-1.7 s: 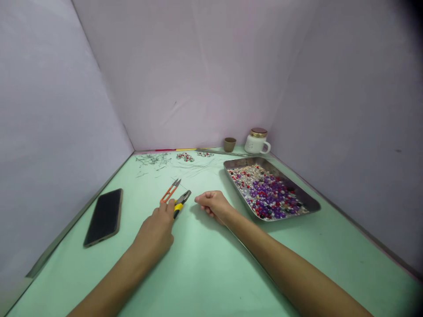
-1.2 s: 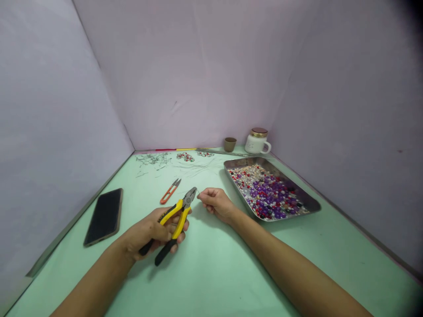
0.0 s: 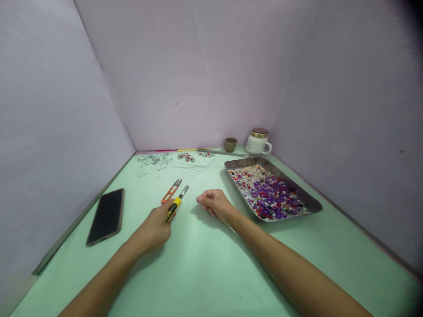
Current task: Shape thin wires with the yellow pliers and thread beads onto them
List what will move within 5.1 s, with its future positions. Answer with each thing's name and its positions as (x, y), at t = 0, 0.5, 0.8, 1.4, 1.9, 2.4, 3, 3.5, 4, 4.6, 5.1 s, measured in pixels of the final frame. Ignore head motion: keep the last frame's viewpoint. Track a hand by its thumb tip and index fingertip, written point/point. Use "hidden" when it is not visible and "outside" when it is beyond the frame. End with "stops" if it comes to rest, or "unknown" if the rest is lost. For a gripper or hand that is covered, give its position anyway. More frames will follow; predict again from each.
left hand: (169, 227)/(180, 211) (169, 235)/(186, 214) (168, 232)/(182, 215) (167, 227)/(182, 210) (169, 224)/(184, 203) (171, 224)/(185, 208) (174, 224)/(182, 216) (166, 224)/(180, 203) (169, 227)/(184, 211) (175, 227)/(187, 213) (160, 221)/(174, 195)

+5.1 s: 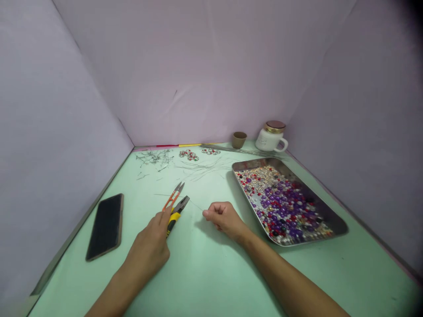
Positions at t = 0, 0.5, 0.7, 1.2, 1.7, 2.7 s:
yellow and black pliers: (173, 217) (170, 237) (169, 227) (165, 218) (161, 218) (161, 217)
left hand: (161, 241)/(175, 208) (161, 261)/(185, 225) (167, 252)/(183, 230) (162, 241)/(175, 220) (160, 239)/(173, 218) (156, 237)/(169, 217)

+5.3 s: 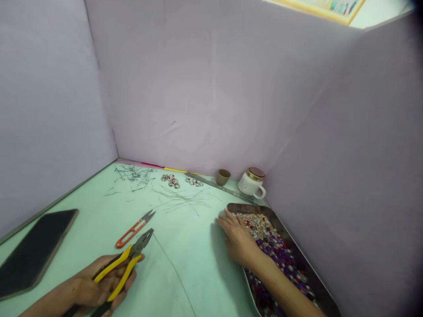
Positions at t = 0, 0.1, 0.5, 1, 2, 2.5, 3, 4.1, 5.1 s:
yellow and black pliers: hidden (119, 268) (133, 266) (137, 263) (132, 272) (143, 255) (132, 275) (130, 266) (138, 250)
long thin wire: hidden (177, 269) (166, 242) (170, 243) (171, 243) (170, 240) (172, 239) (177, 232) (173, 229)
right hand: (232, 242)/(215, 222) (229, 240)/(214, 223) (169, 231)/(165, 242) (168, 237)/(167, 246) (170, 239)/(169, 250) (168, 238)/(169, 251) (172, 239)/(171, 253) (178, 231)/(176, 242) (173, 230)/(172, 241)

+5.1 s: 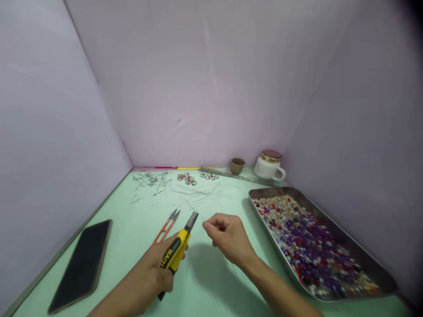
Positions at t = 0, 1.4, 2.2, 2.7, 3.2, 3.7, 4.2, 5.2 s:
yellow and black pliers: (178, 247) (174, 233) (176, 235) (176, 235) (178, 235) (181, 230) (181, 228) (179, 223)
long thin wire: (204, 224) (215, 219) (216, 219) (216, 218) (216, 219) (216, 215) (214, 214) (207, 210)
left hand: (167, 289)/(186, 258) (160, 269)/(189, 230) (158, 268)/(187, 232) (159, 266)/(186, 232) (174, 255)/(185, 243) (187, 240)/(184, 244) (185, 237)/(188, 232) (174, 238)/(182, 225)
right hand: (204, 225)/(206, 235) (209, 216)/(199, 213) (210, 215)/(200, 216) (210, 217)/(200, 212) (210, 217)/(200, 212) (211, 213)/(201, 209) (209, 213)/(203, 214) (208, 210)/(211, 222)

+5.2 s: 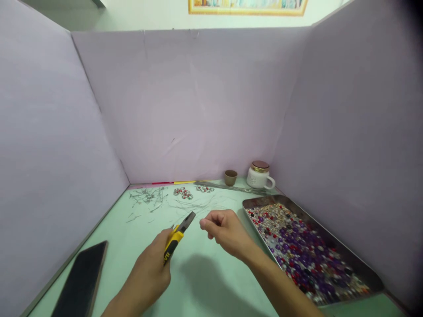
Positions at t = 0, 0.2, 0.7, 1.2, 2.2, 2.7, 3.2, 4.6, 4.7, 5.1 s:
yellow and black pliers: (176, 237) (175, 236) (180, 269) (173, 236) (176, 244) (179, 243) (181, 252) (178, 247) (178, 247) (177, 240)
long thin wire: (202, 222) (201, 222) (203, 230) (198, 222) (203, 219) (201, 219) (202, 219) (233, 265) (234, 266) (226, 261)
left hand: (172, 253)/(179, 239) (159, 256)/(170, 230) (184, 304)/(196, 288) (163, 253)/(174, 234) (182, 263)/(180, 264) (178, 254)/(184, 242) (185, 273)/(192, 266) (179, 260)/(180, 260) (179, 258)/(181, 256) (162, 261)/(174, 235)
right hand: (202, 221)/(205, 233) (201, 223)/(205, 234) (202, 226)/(203, 235) (199, 223)/(202, 233) (204, 219)/(202, 223) (203, 220)/(202, 231) (209, 224)/(210, 232) (205, 225)/(209, 229) (205, 224)/(206, 229) (202, 226)/(196, 230)

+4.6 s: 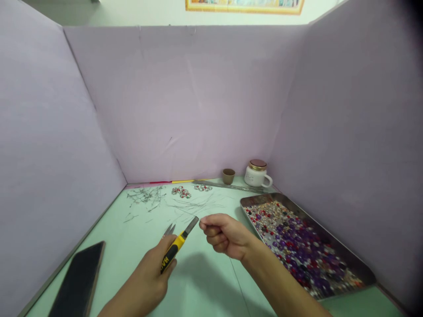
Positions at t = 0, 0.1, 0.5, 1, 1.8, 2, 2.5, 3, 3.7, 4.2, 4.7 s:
yellow and black pliers: (176, 247) (176, 247) (175, 240) (177, 256) (173, 243) (174, 260) (171, 236) (172, 258) (172, 238) (171, 255) (171, 236)
long thin wire: (231, 263) (232, 264) (224, 259) (228, 252) (231, 255) (234, 256) (229, 262) (199, 224) (225, 268) (198, 224) (231, 267)
left hand: (177, 260)/(178, 259) (178, 258)/(179, 256) (160, 261)/(172, 234) (183, 274)/(192, 264) (180, 258)/(179, 257) (180, 276)/(191, 263) (157, 257)/(170, 234) (177, 276)/(189, 262) (159, 261)/(172, 238) (176, 277)/(188, 261) (161, 257)/(173, 239)
right hand: (203, 224)/(207, 228) (203, 223)/(204, 228) (200, 225)/(194, 229) (200, 223)/(195, 230) (199, 222)/(194, 229) (200, 223)/(194, 228) (199, 224)/(202, 238) (199, 222)/(193, 227) (201, 229)/(195, 235) (202, 222)/(195, 228) (200, 225)/(195, 232)

